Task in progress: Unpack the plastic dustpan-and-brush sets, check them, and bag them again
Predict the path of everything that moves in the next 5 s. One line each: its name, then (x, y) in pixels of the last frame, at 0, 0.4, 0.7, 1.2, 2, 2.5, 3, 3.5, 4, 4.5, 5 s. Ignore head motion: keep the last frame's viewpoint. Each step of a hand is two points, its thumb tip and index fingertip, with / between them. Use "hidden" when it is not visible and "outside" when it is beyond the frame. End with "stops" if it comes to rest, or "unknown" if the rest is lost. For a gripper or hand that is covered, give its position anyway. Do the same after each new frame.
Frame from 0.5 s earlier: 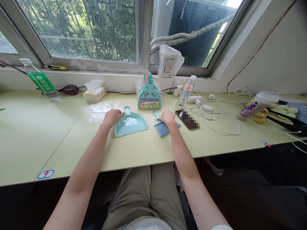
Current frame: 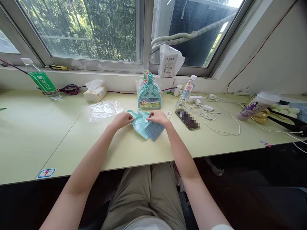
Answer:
teal plastic dustpan: (141, 126) (144, 127) (144, 130) (144, 129) (131, 108) (132, 109) (136, 108) (135, 108) (137, 107) (138, 109) (136, 113)
small teal hand brush: (151, 127) (149, 127) (148, 129) (148, 129) (133, 110) (134, 110) (138, 108) (137, 108) (138, 107) (140, 109) (137, 113)
colorful paper label: (169, 115) (169, 115) (169, 115) (169, 115) (158, 118) (153, 119) (141, 112) (141, 112) (142, 112) (143, 111) (142, 114)
left hand: (134, 119)/(130, 124) (133, 119)/(138, 115) (134, 119)/(139, 119) (135, 117)/(139, 117) (130, 110)/(128, 107) (130, 111)/(127, 107) (136, 109)/(134, 108) (138, 114)/(133, 107) (139, 114)/(134, 106) (115, 113)/(113, 110) (112, 105)/(114, 105)
right hand: (148, 118)/(150, 118) (143, 121)/(146, 120) (141, 122)/(144, 121) (141, 121)/(144, 120) (157, 120)/(156, 120) (153, 118)/(152, 115) (142, 110)/(143, 103) (142, 111)/(143, 104) (143, 110)/(144, 110) (144, 111)/(146, 110) (143, 114)/(144, 113)

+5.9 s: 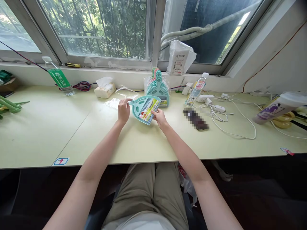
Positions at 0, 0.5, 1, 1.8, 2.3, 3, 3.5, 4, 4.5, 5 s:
teal plastic dustpan: (144, 108) (149, 104) (149, 103) (149, 102) (151, 103) (152, 102) (150, 102) (152, 103) (151, 102) (149, 102)
small teal hand brush: (145, 108) (150, 104) (150, 103) (150, 102) (151, 103) (152, 102) (150, 102) (153, 103) (151, 101) (149, 101)
colorful paper label: (149, 110) (153, 107) (154, 107) (153, 108) (155, 108) (155, 107) (154, 108) (155, 109) (154, 106) (152, 107)
clear plastic bag: (122, 98) (133, 93) (132, 93) (141, 93) (143, 95) (146, 95) (146, 97) (149, 99) stops
left hand: (128, 104)/(133, 101) (127, 102)/(124, 97) (117, 104)/(114, 102) (145, 107)/(146, 107) (150, 111)/(149, 107) (145, 104)/(145, 103) (149, 111)/(147, 107) (150, 113)/(148, 108) (149, 118)/(153, 114) (143, 106)/(144, 104)
right hand: (149, 110)/(151, 109) (154, 107)/(155, 106) (154, 106)/(156, 104) (153, 107)/(155, 107) (155, 108)/(156, 108) (153, 107)/(156, 107) (155, 106)/(156, 106) (164, 103)/(163, 105) (156, 107)/(160, 103) (154, 108)/(157, 106)

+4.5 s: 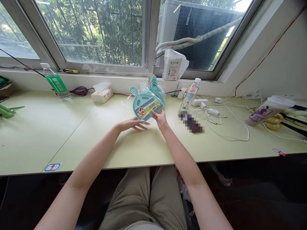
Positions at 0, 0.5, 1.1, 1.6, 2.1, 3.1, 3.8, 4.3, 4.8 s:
teal plastic dustpan: (146, 105) (144, 106) (143, 105) (137, 108) (143, 107) (141, 105) (120, 108) stops
small teal hand brush: (146, 105) (144, 105) (144, 105) (138, 107) (143, 106) (141, 104) (121, 107) stops
colorful paper label: (149, 109) (147, 110) (144, 108) (139, 110) (144, 110) (141, 109) (121, 110) stops
clear plastic bag: (144, 103) (143, 104) (143, 106) (137, 109) (143, 108) (141, 106) (120, 108) stops
teal plastic dustpan: (157, 94) (157, 94) (157, 94) (157, 94) (157, 94) (153, 115) (155, 115) (146, 111) (139, 104)
small teal hand brush: (157, 95) (157, 95) (157, 95) (157, 95) (157, 95) (153, 115) (155, 115) (146, 111) (139, 104)
colorful paper label: hidden hidden (161, 106) hidden hidden (150, 119) (154, 121) (148, 120) (142, 111)
clear plastic bag: (157, 93) (157, 93) (157, 93) (157, 93) (157, 93) (153, 116) (155, 116) (147, 112) (140, 105)
left hand: (144, 121)/(148, 118) (139, 109)/(140, 108) (139, 112)/(138, 109) (130, 112)/(132, 109) (138, 115)/(140, 112) (133, 109)/(131, 109) (116, 110)/(110, 107) (142, 111)/(141, 110) (133, 107)/(130, 103)
right hand: (151, 111)/(156, 106) (149, 112)/(152, 109) (151, 111)/(150, 113) (154, 110)/(151, 110) (157, 107)/(156, 107) (156, 109)/(157, 105) (162, 113)/(165, 109) (155, 108)/(161, 101) (146, 110)/(145, 114)

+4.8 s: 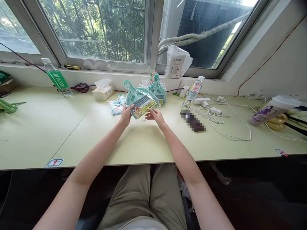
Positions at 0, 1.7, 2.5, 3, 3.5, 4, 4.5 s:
teal plastic dustpan: (141, 102) (147, 106) (141, 109) (145, 110) (146, 110) (145, 110) (148, 112)
small teal hand brush: (141, 102) (148, 106) (143, 111) (145, 110) (146, 111) (146, 111) (148, 113)
colorful paper label: (144, 109) (152, 109) (168, 115) stops
clear plastic bag: (142, 102) (101, 98) (102, 106) stops
left hand: (135, 105)/(131, 100) (110, 99)/(103, 95) (135, 105)/(137, 108) (135, 107)/(134, 112) unknown
right hand: (148, 108)/(147, 112) (152, 108)/(156, 106) (148, 105)/(149, 104) (137, 109)/(140, 107) (138, 109)/(140, 109) (138, 110)/(141, 109) (142, 110)/(145, 110)

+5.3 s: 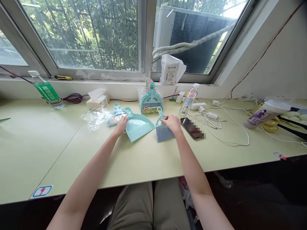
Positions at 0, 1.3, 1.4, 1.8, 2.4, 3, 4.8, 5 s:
teal plastic dustpan: (138, 127) (149, 139) (150, 139) (149, 138) (141, 121) (140, 120) (141, 120) (141, 117)
small teal hand brush: (163, 128) (149, 137) (150, 137) (149, 136) (142, 122) (142, 122) (142, 120) (141, 117)
colorful paper label: (166, 124) (166, 124) (166, 124) (166, 124) (163, 126) (162, 127) (147, 123) (146, 121)
left hand: (128, 117)/(131, 120) (146, 127)/(144, 127) (147, 127)/(144, 127) (146, 126)/(143, 126) (138, 121)/(137, 119) (138, 121)/(135, 117) (143, 125)/(137, 118) (142, 123)/(135, 115)
right hand: (162, 120)/(165, 122) (147, 125)/(149, 121) (146, 126)/(148, 127) (145, 126)/(146, 126) (161, 124)/(161, 121) (160, 122)/(160, 121) (150, 118)/(159, 110) (148, 119)/(150, 116)

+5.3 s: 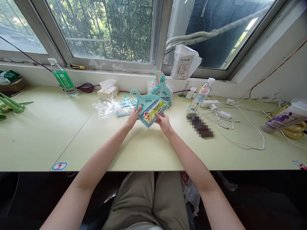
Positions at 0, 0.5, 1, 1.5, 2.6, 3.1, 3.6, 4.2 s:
clear plastic bag: (107, 108) (107, 109) (116, 100) (124, 104) (138, 102) (148, 92) (144, 94) (145, 100)
left hand: (142, 107)/(141, 104) (119, 107)/(119, 111) (116, 106)/(116, 101) (124, 109)/(130, 105) (132, 111)/(141, 105) (129, 103)/(115, 97) (139, 105)/(138, 100) (145, 108)/(140, 100)

